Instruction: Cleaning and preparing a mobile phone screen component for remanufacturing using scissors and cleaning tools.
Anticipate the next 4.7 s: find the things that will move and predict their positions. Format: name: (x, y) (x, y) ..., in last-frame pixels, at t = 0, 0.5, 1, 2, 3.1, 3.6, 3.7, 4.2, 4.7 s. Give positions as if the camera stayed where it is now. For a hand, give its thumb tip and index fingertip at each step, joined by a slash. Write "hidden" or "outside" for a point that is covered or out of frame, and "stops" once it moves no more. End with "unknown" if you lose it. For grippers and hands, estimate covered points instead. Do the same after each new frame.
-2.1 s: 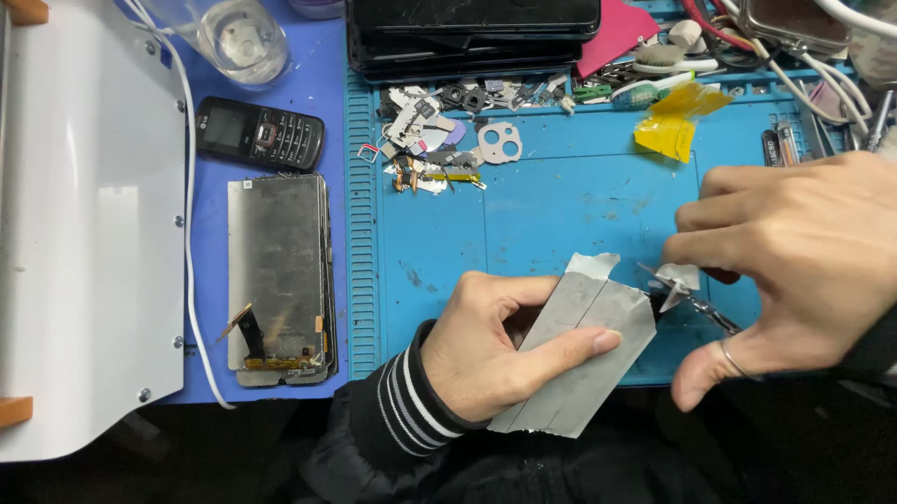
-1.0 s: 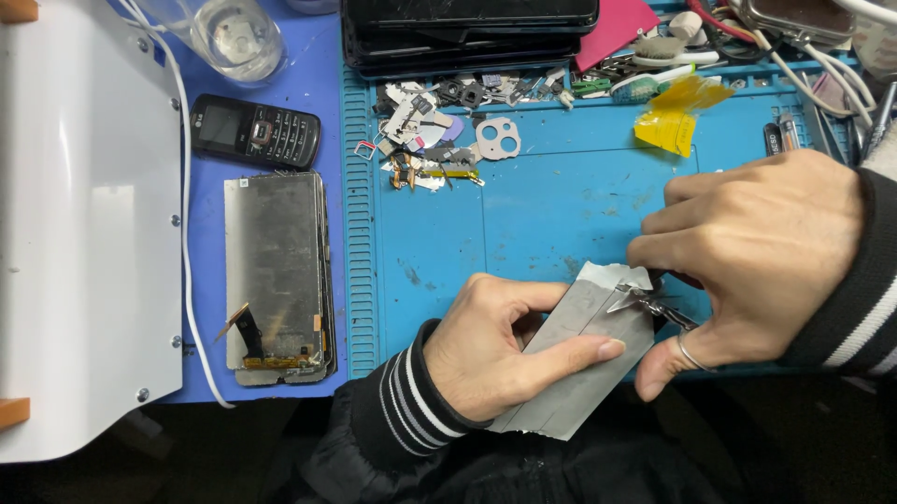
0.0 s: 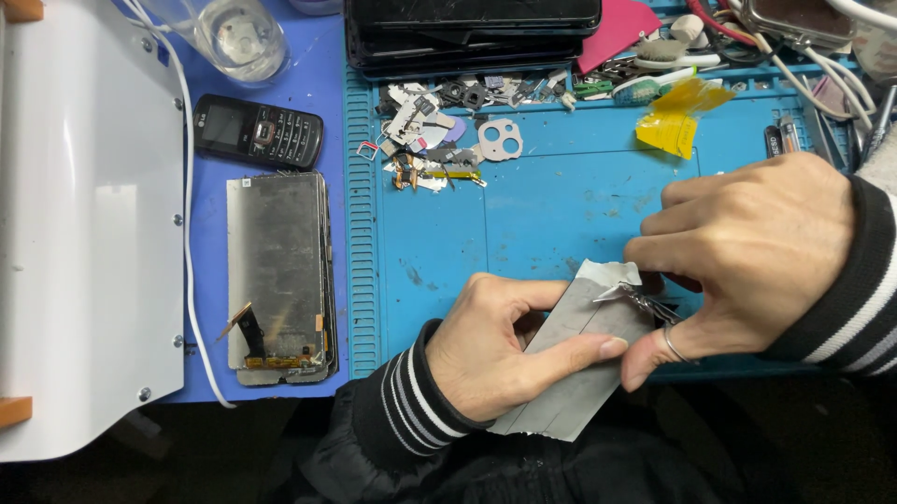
crumpled grey tape scrap: (608, 273) (602, 265) (609, 275) (611, 278) (599, 276) (606, 270) (611, 273) (620, 286) (613, 291)
left hand: (603, 348)/(601, 332) (601, 343)/(590, 338) (603, 350)/(591, 340) (604, 356)/(589, 348) (596, 350)/(593, 338) (599, 350)/(590, 338) (605, 354)/(605, 332) (609, 366)/(605, 345) (607, 373)/(606, 350)
right hand: (637, 398)/(675, 276) (642, 383)/(702, 292) (638, 393)/(661, 256) (629, 406)/(663, 276) (623, 399)/(681, 285) (632, 387)/(686, 288) (641, 381)/(698, 285) (652, 418)/(670, 286) (645, 413)/(683, 287)

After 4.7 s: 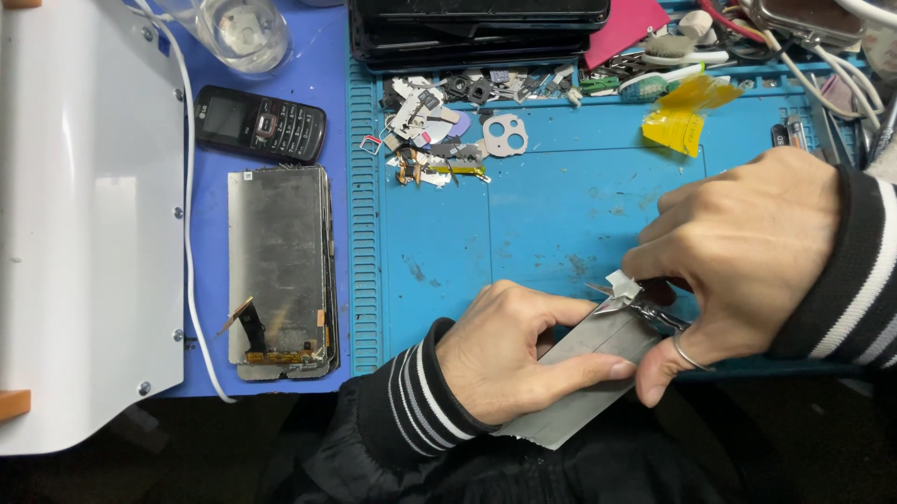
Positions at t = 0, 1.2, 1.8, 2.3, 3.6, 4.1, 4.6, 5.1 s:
phone screen panel covered in grey tape: (582, 370) (530, 321) (546, 332) stops
small metal scissors: (656, 315) (682, 261) (650, 279) (611, 301) (794, 224) (762, 236) (687, 216) (874, 130)
crumpled grey tape scrap: (621, 286) (640, 241) (565, 271) (554, 247) hidden hidden hidden hidden
left hand: (615, 369)/(613, 346) (516, 269)/(467, 274) (603, 298)/(603, 242) (571, 289)/(565, 285) (534, 243)/(508, 247) (507, 234)/(512, 172) (557, 282)/(547, 268) (532, 262)/(533, 242)
right hand: (650, 411)/(691, 284) (651, 319)/(721, 264) (617, 252)/(642, 274) (619, 259)/(580, 193) (736, 254)/(788, 129) (746, 273)/(727, 174) (739, 229)/(674, 170) (882, 182)/(890, 105)

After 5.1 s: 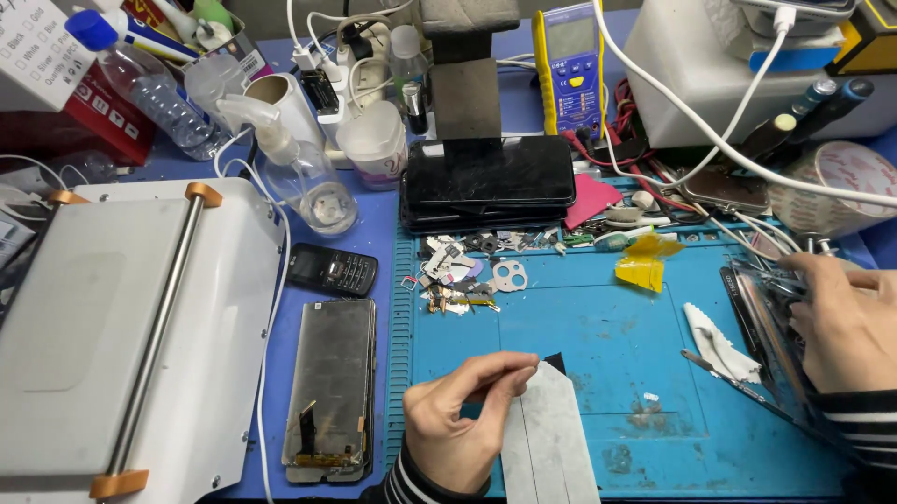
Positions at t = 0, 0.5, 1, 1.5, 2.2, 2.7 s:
small metal scissors: (788, 280) (733, 306) stops
left hand: (527, 377)/(526, 360) (560, 407)/(555, 391) (567, 406)/(555, 404) (554, 393)/(529, 406) (560, 397)/(553, 381) (534, 403)/(555, 381)
right hand: (817, 319)/(794, 262) (634, 394)/(636, 357) (565, 399)/(546, 381) (542, 423)/(537, 393) (570, 406)/(568, 361) (570, 410)/(561, 369)

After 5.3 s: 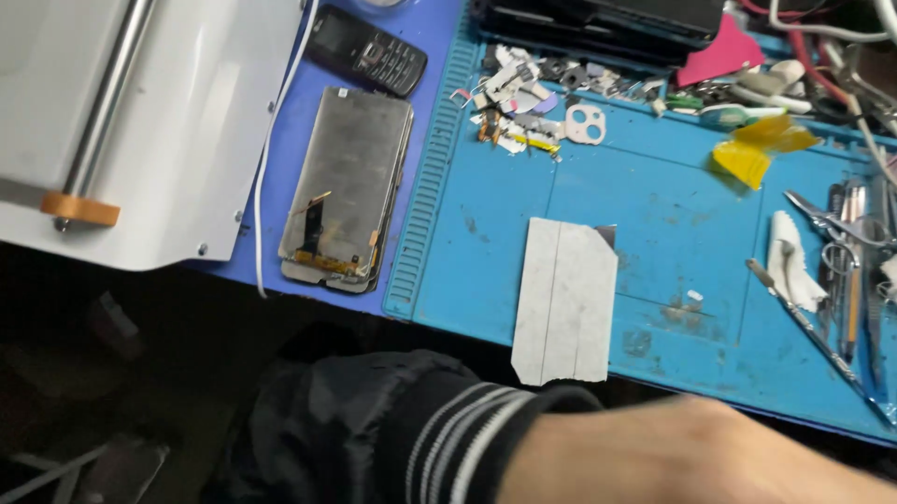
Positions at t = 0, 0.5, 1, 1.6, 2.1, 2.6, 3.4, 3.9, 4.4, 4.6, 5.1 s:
phone screen panel covered in grey tape: (566, 302) (566, 302) (566, 302) (566, 302) (562, 313) (578, 319) (667, 297) (635, 292) stops
small pale camera cover plate with holes: (584, 125) (584, 125) (583, 134) (618, 162) (657, 194) (767, 299) (750, 274) (762, 274) (752, 270) (726, 271) (674, 304)

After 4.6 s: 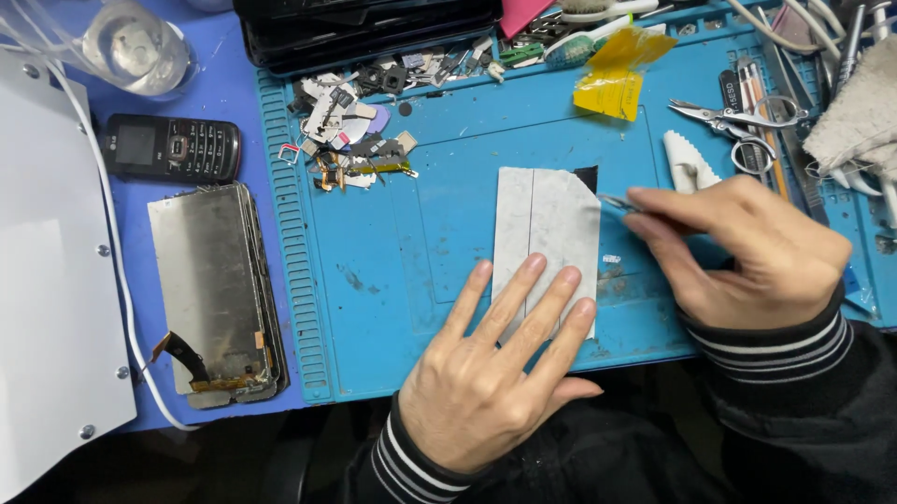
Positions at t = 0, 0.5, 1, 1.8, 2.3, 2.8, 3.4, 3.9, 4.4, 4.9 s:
small pale camera cover plate with holes: (621, 203) (574, 259) (574, 286) (559, 278) (556, 298) (565, 273) (549, 274) (545, 284) (557, 204) (548, 230)
left hand: (593, 385)/(588, 302) (559, 340)/(576, 303) (556, 336)/(571, 308) (563, 341)/(568, 328) (562, 345)/(558, 347) (568, 337)/(557, 352) (564, 345)/(555, 358) (565, 353)/(557, 357) (562, 337)/(557, 345) (557, 333)/(553, 348)
right hand: (639, 214)/(645, 190) (600, 281)/(581, 260) (613, 314)/(581, 279) (595, 308)/(563, 276) (594, 330)/(561, 291) (600, 307)/(571, 272) (582, 298)/(555, 267) (576, 309)/(551, 275) (586, 228)/(564, 196) (587, 249)/(554, 217)

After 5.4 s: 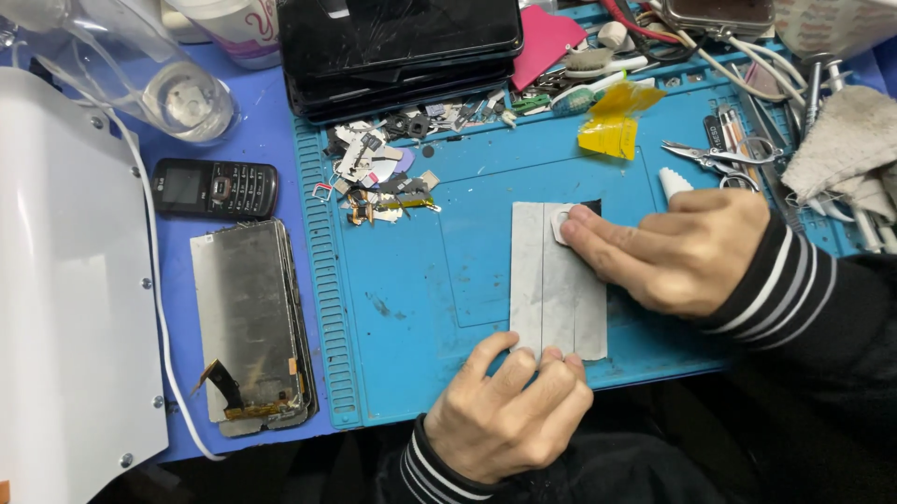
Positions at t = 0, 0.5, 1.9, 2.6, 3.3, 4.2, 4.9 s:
small pale camera cover plate with holes: (569, 225) (559, 236) (519, 288) (525, 260) (531, 306) (545, 252) (557, 309)
left hand: (574, 356)/(567, 372) (572, 358)/(571, 370) (577, 379)/(574, 386) (577, 380)/(568, 389) (576, 379)/(578, 370) stops
right hand: (601, 241)/(577, 217) (588, 258)/(562, 233) (547, 304)/(526, 278) (555, 282)/(528, 251) (570, 330)/(537, 305) (579, 269)/(549, 251) (598, 331)/(558, 305)

